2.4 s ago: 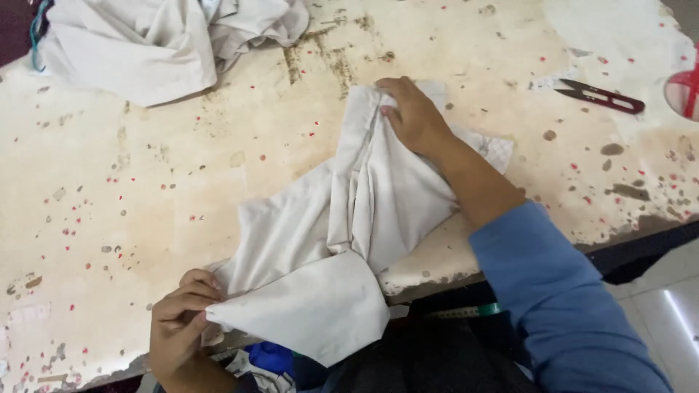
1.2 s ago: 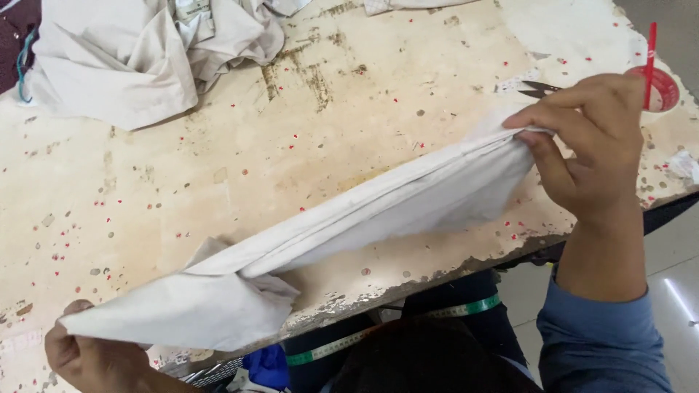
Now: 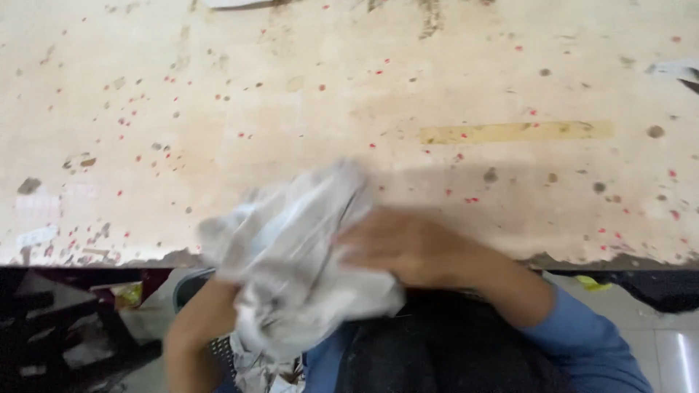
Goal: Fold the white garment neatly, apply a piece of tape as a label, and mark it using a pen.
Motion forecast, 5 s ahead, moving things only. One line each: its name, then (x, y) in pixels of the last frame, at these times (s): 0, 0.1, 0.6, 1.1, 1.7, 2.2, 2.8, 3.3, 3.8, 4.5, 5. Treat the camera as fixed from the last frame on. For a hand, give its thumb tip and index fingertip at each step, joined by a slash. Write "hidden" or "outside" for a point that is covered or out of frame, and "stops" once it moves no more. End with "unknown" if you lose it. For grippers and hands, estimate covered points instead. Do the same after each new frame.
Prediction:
off-white shirt: (300, 257) (256, 303) (302, 289) stops
off-white shirt with embroidered placket: (238, 3) (238, 3) (238, 3) outside (394, 215) outside (515, 62) (486, 75) (486, 78) (485, 77) (476, 75)
left hand: (266, 321)/(268, 291) (235, 353)/(239, 335) (232, 209)/(245, 182) (362, 111)/(364, 82) (395, 147)/(396, 135) unknown
right hand: (367, 263)/(342, 262) (408, 226)/(383, 218) (489, 221)/(481, 194) (493, 222)/(488, 181) (588, 245)/(535, 201) outside (602, 235)/(590, 220) (583, 157)/(599, 202) (595, 155)/(616, 200) (593, 160)/(591, 192) (591, 153)/(615, 194)

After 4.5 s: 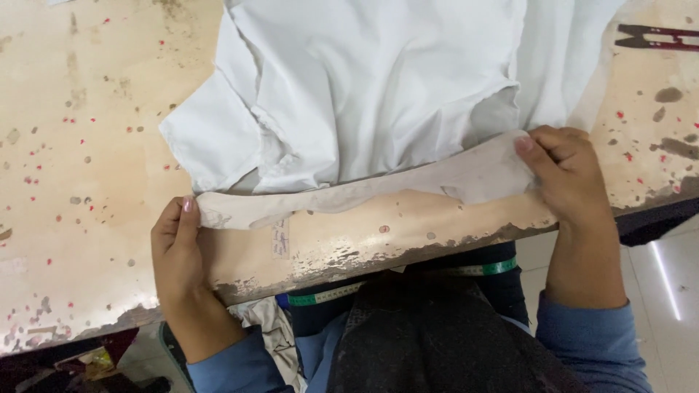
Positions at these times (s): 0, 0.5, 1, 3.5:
off-white shirt with embroidered placket: (377, 104) (375, 102) (382, 74) (384, 157)
left hand: (185, 200)/(208, 213) (173, 203)/(214, 208) (134, 211)/(150, 235) unknown
right hand: (527, 135)/(531, 167) (524, 129)/(552, 168) (555, 79)/(549, 102) (622, 253)/(556, 258)

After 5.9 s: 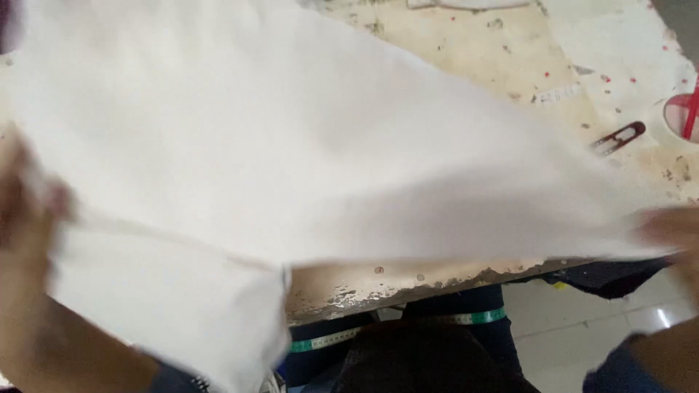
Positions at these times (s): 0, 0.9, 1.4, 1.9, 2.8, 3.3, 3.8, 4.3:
off-white shirt with embroidered placket: (251, 175) (350, 202) (365, 204) (372, 239) (375, 222) (372, 226) (374, 214) (369, 207)
left hand: (99, 215)/(65, 180) (199, 189)/(192, 187) (222, 224)/(227, 229) (254, 272)/(264, 258) (217, 208)/(225, 208) (206, 232)/(231, 213) (245, 139)/(241, 146) (212, 128)/(207, 139)
right hand: (633, 266)/(601, 250) (465, 212)/(463, 174) (468, 218)/(458, 177) (392, 157)/(367, 153) (500, 112)/(510, 113) (498, 199)/(491, 189) (479, 97)/(488, 93) (487, 111)/(489, 110)

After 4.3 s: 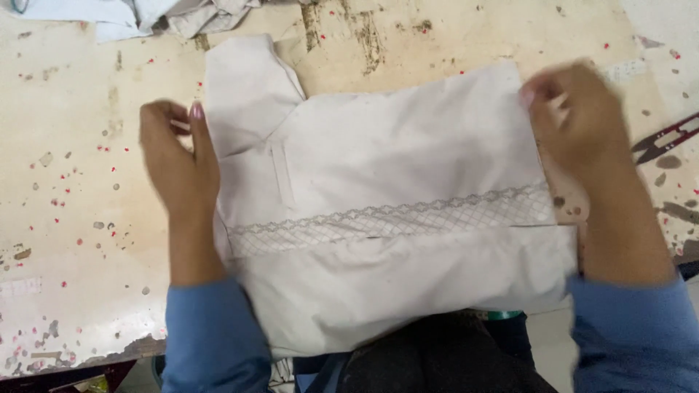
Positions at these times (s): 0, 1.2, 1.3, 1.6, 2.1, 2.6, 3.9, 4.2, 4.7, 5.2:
off-white shirt with embroidered placket: (382, 207) (381, 214) (375, 219) (375, 219) (379, 217) (376, 223) (385, 198) (385, 199) (377, 204) (383, 219)
left hand: (199, 111)/(194, 124) (245, 273)/(214, 260) (245, 271)/(216, 263) (242, 268)/(234, 267) (240, 263)/(237, 273) (245, 259)/(238, 286) (229, 255)/(225, 275) (229, 254)/(225, 273) (229, 255)/(226, 277) (235, 263)/(230, 283)
right hand: (529, 97)/(530, 94) (280, 252)/(269, 249) (270, 237)/(260, 234) (274, 259)/(259, 254) (288, 260)/(257, 254) (520, 230)/(493, 219) (536, 124)/(552, 132) (536, 161)/(544, 155) (531, 165)/(550, 165) (573, 204)/(592, 210)

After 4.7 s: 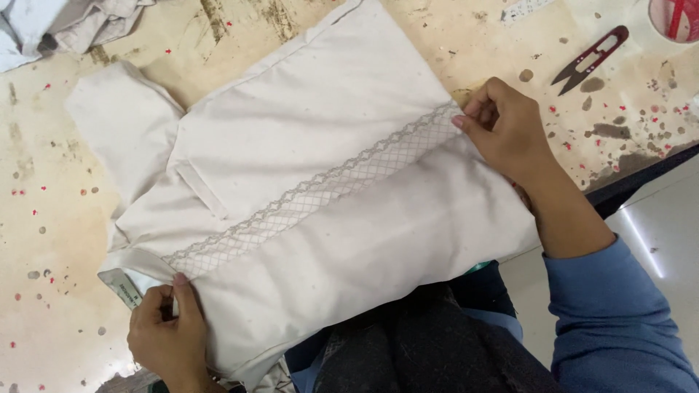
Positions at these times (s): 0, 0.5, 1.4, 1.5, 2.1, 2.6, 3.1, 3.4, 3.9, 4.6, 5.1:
off-white shirt with embroidered placket: (317, 191) (324, 205) (337, 201) (340, 201) (349, 210) (352, 201) (352, 197) (355, 202) (349, 203) (347, 205) (341, 206)
left hand: (179, 277)/(182, 299) (188, 283)/(187, 305) (183, 274)/(153, 293) (218, 256)/(182, 256) (436, 223)/(442, 241) (423, 241)/(423, 256) (420, 233)/(421, 238) (418, 213)/(424, 207) (420, 208)/(423, 209) (416, 207)/(425, 201) (417, 210)/(421, 206)
right hand: (457, 120)/(472, 116) (500, 150)/(516, 152) (496, 174)/(490, 151) (494, 177)/(484, 157) (465, 226)/(469, 224) (442, 236)/(453, 225) (448, 230)/(449, 217) (447, 192)/(453, 185) (443, 195)/(439, 188) stops

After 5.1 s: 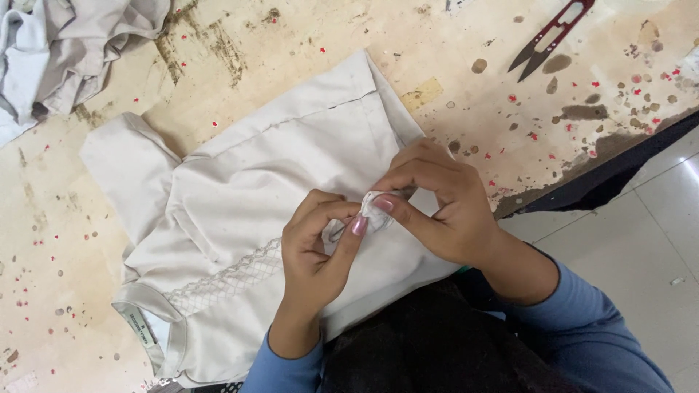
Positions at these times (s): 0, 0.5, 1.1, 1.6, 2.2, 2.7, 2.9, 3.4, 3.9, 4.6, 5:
off-white shirt with embroidered placket: (278, 224) (278, 222) (279, 213) (279, 219) (279, 220) (277, 219) (275, 221) (286, 220) (293, 220) (285, 231) (281, 234)
left hand: (362, 217)/(367, 212) (359, 220)/(360, 224) (372, 222)/(361, 234) (372, 239)/(374, 258) (374, 231)/(369, 259) (372, 231)/(370, 256) (371, 230)/(369, 255) (399, 226)/(387, 198) (377, 225)/(377, 191) (355, 245)/(366, 216) (325, 285)/(281, 241)
right hand: (375, 199)/(374, 194) (379, 205)/(374, 202) (395, 209)/(382, 220) (406, 217)/(402, 231) (387, 226)/(387, 221) (385, 224)/(386, 219) (388, 223)/(388, 219) (448, 172)/(441, 171) (460, 159)/(453, 157) (450, 174)/(446, 175) (449, 183)/(452, 177)

